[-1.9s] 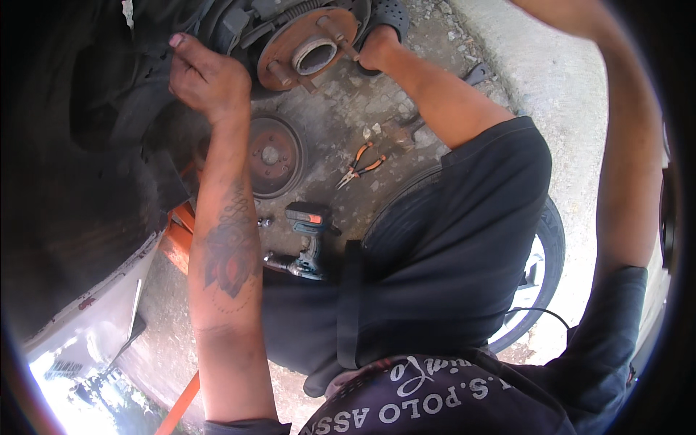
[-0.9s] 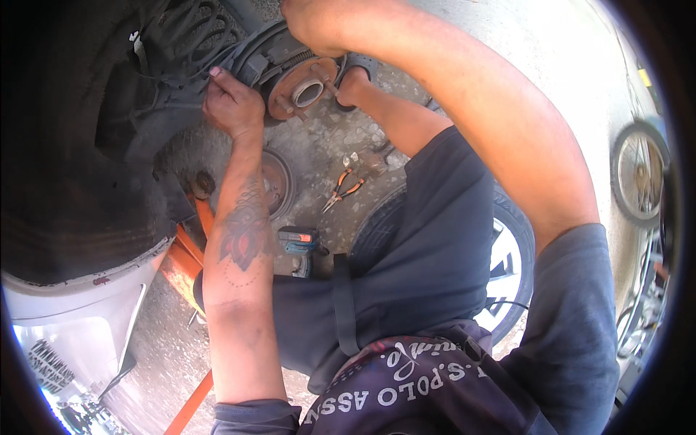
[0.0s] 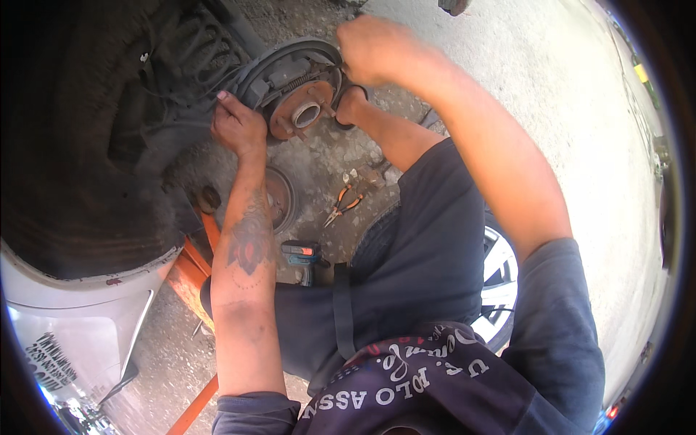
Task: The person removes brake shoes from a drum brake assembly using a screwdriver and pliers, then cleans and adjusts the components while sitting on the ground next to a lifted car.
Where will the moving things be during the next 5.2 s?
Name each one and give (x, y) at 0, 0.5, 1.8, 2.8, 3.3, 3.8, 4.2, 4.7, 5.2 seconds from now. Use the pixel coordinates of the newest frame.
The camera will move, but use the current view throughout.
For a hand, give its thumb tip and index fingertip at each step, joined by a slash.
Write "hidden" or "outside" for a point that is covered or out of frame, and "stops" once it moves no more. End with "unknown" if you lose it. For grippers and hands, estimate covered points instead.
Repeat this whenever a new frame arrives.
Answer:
curved gray brake shoe: (257, 92) (253, 94) (252, 116) (252, 134) (256, 175) (295, 173) (299, 164) (307, 166) (279, 185)
green-handled screwdriver: hidden hidden (374, 63) (378, 68) (373, 78) (337, 157) (322, 193) stops
left hand: (224, 91)/(232, 97) (222, 93)/(234, 100) (255, 130)/(225, 116) (266, 152)/(245, 148) (276, 180)/(275, 175) (291, 179)/(295, 174) (299, 173)/(299, 170) (284, 171)/(295, 167) (266, 189)/(276, 185)
right hand: (357, 65)/(351, 53) (275, 66)/(270, 61) (365, 80)/(376, 90) (369, 82)/(377, 90) (376, 80)/(382, 90) (356, 156)/(362, 152) (332, 122)/(328, 123) (324, 119)/(320, 116) (327, 126)/(323, 120)

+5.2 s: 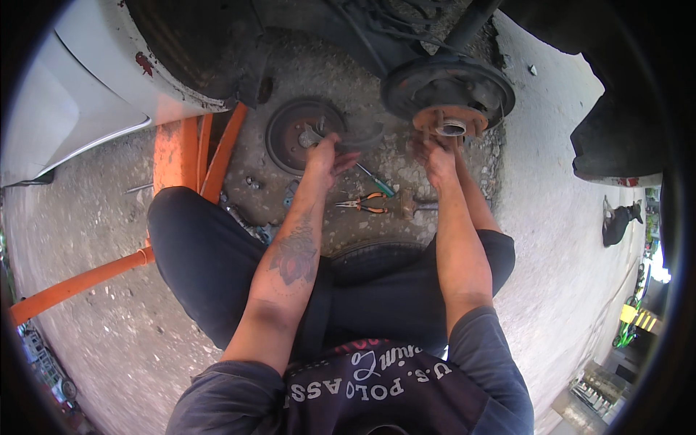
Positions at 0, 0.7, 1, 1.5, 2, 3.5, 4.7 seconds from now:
curved gray brake shoe: (344, 142) (276, 198) (318, 189) (337, 193) (342, 184) (343, 215) (331, 221)
metal brake adjuster rod with spring: hidden (343, 173) (374, 180) (368, 206) (388, 193) (387, 284) (370, 277)
left hand: (332, 135)/(339, 139) (293, 171)/(287, 156) (335, 161)/(325, 159) (347, 182)/(333, 152) (354, 168)/(340, 166) (360, 171)/(365, 150) (348, 189)/(361, 187)
right hand: (422, 140)/(421, 132) (363, 190)/(364, 164) (382, 202)/(393, 179) (366, 221)/(370, 212) (399, 199)/(400, 207) (369, 295)/(383, 270) (369, 286)/(373, 255)

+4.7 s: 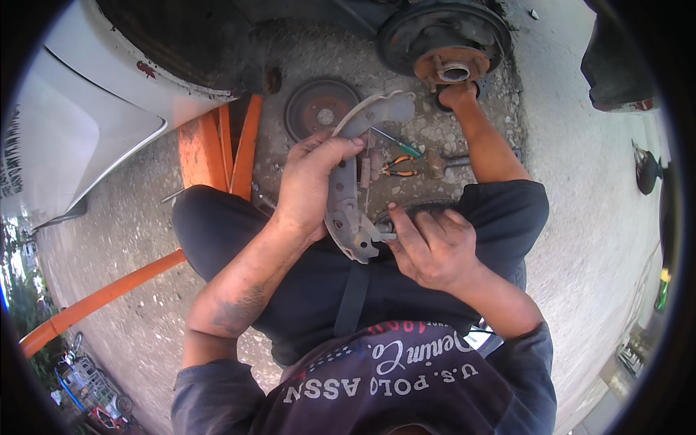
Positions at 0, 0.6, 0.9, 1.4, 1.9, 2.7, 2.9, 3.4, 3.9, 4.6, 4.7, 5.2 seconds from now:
curved gray brake shoe: (345, 174) (361, 176) (357, 183) (358, 202) (335, 189) (340, 193) (344, 200) (335, 194) (349, 205) (256, 191) (262, 184) (237, 176)
green-handled screwdriver: (399, 144) (399, 144) (399, 144) (399, 144) (399, 144) (399, 144) (399, 144) (399, 144) (399, 144) (396, 142) (396, 144) (464, 176)
metal brake adjuster rod with spring: (396, 229) (407, 233) (404, 237) (400, 257) (399, 236) (396, 242) hidden hidden hidden (338, 169) (353, 168) (349, 175)
forked metal adjuster sleeve: (382, 231) (392, 232) (390, 236) (389, 254) (382, 234) (385, 242) (382, 253) (382, 243) (379, 250) (320, 186) (332, 182) (320, 194)
left hand: (354, 139)/(369, 138) (383, 135)/(392, 150) (384, 144)/(392, 152) (373, 157)/(378, 162) (350, 142)/(360, 142) (349, 145)/(360, 147) (355, 152)/(365, 156) (346, 148)/(353, 149) (364, 158)/(370, 155) (258, 167)/(263, 153) (261, 159)/(269, 147) (244, 164)/(260, 139)
right hand: (398, 240)/(394, 205) (399, 245)/(405, 218) (394, 255)/(404, 229) (391, 266)/(407, 251) (392, 254)/(388, 218) (393, 253)/(383, 213) (385, 267)/(381, 224) (385, 248)/(380, 217) (372, 260)/(377, 224) (407, 153)/(405, 148) (409, 155)/(408, 150) (478, 186)/(480, 174)

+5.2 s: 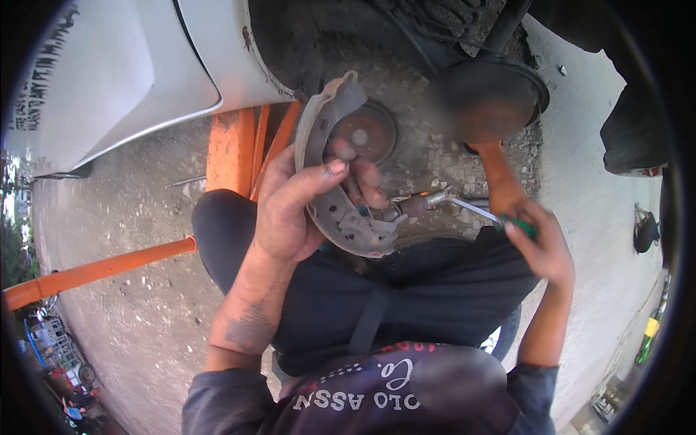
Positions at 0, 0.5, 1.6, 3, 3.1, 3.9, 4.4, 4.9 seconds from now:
curved gray brake shoe: (315, 179) (353, 193) (347, 182) (394, 236) (394, 236) (426, 249) (430, 224) (339, 172)
green-handled screwdriver: (496, 219) (451, 289) (473, 291) (445, 248) (445, 248) (442, 283) (452, 266) (431, 188)
metal brake adjuster rod with spring: (426, 202) (477, 249) (433, 222) (451, 308) (450, 307) (420, 315) (438, 317) (413, 212)
forked metal adjuster sleeve: (396, 214) (427, 246) hidden (421, 279) (420, 279) (400, 287) (384, 255) (369, 226)
left hand: (330, 169)/(344, 149) (361, 211)/(386, 167) (369, 199)/(376, 155) (435, 222)/(418, 191) (436, 223)/(418, 192) (438, 277)/(436, 224) (439, 236)/(415, 194) (311, 105)/(349, 143)
right hand: (503, 228)/(505, 218) (453, 300)/(460, 281) (462, 305)/(478, 285) (429, 262)/(428, 261) (428, 265)/(430, 264) (416, 280)/(412, 271) (418, 277)/(424, 282) (432, 204)/(444, 196)

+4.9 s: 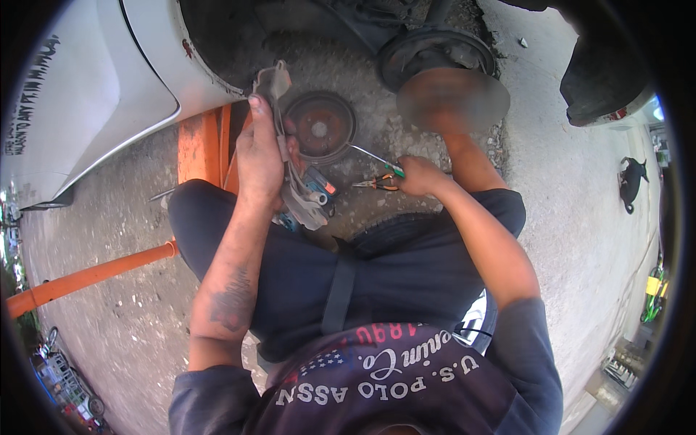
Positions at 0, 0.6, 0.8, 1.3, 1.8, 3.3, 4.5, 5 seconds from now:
curved gray brake shoe: (283, 152) (275, 149) (270, 147) (256, 141) (282, 142) (312, 186) (274, 153) (264, 138)
green-handled screwdriver: (387, 164) (352, 109) (364, 124) (385, 177) hidden hidden (355, 152) (355, 152)
metal brake adjuster rod with spring: (363, 191) (346, 142) (318, 129) stops
forked metal adjuster sleeve: (318, 199) (311, 206) (307, 204) (299, 190) (311, 188) (331, 203) (322, 132) (322, 132)
left hand: (249, 96)/(291, 127) (243, 100)/(280, 132) (235, 100)/(275, 129) (221, 101)/(256, 119) (274, 98)/(280, 114) (315, 139)/(306, 166) (269, 111)/(265, 134) (247, 106)/(256, 122)
right hand: (394, 182)/(405, 173) (347, 127)/(361, 125) (362, 139)/(375, 137) (356, 167)/(363, 156) (311, 207)/(313, 184) (335, 216)/(336, 201) (381, 173)/(386, 166) (381, 192)/(387, 184)

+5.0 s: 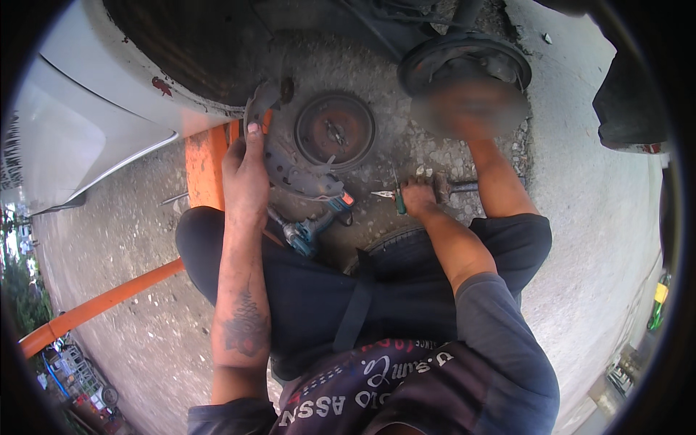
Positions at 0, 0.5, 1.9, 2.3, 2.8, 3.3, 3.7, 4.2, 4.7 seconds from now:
curved gray brake shoe: (274, 159) (303, 181) (340, 289) (349, 303) (343, 302) (343, 295) (342, 295) (332, 305) (344, 305)
orange and black needle-nose pliers: (394, 195) (393, 184) (379, 310) (382, 323) (374, 316) (378, 320) stops
left hand: (252, 126)/(265, 138) (277, 131)/(304, 140) (325, 247)/(342, 267) (336, 262)/(351, 279) (337, 265)/(346, 268) (364, 281)/(354, 269) (357, 285)/(350, 267) (351, 306)/(346, 271) (365, 307)/(354, 271)
right hand: (400, 198)/(406, 190) (411, 198)/(410, 194) (379, 328)/(371, 307) (379, 341)/(378, 314) (373, 327)/(377, 319) (369, 327)/(374, 322) (371, 330)/(374, 324) (375, 343)/(370, 328) (369, 344)/(368, 330)

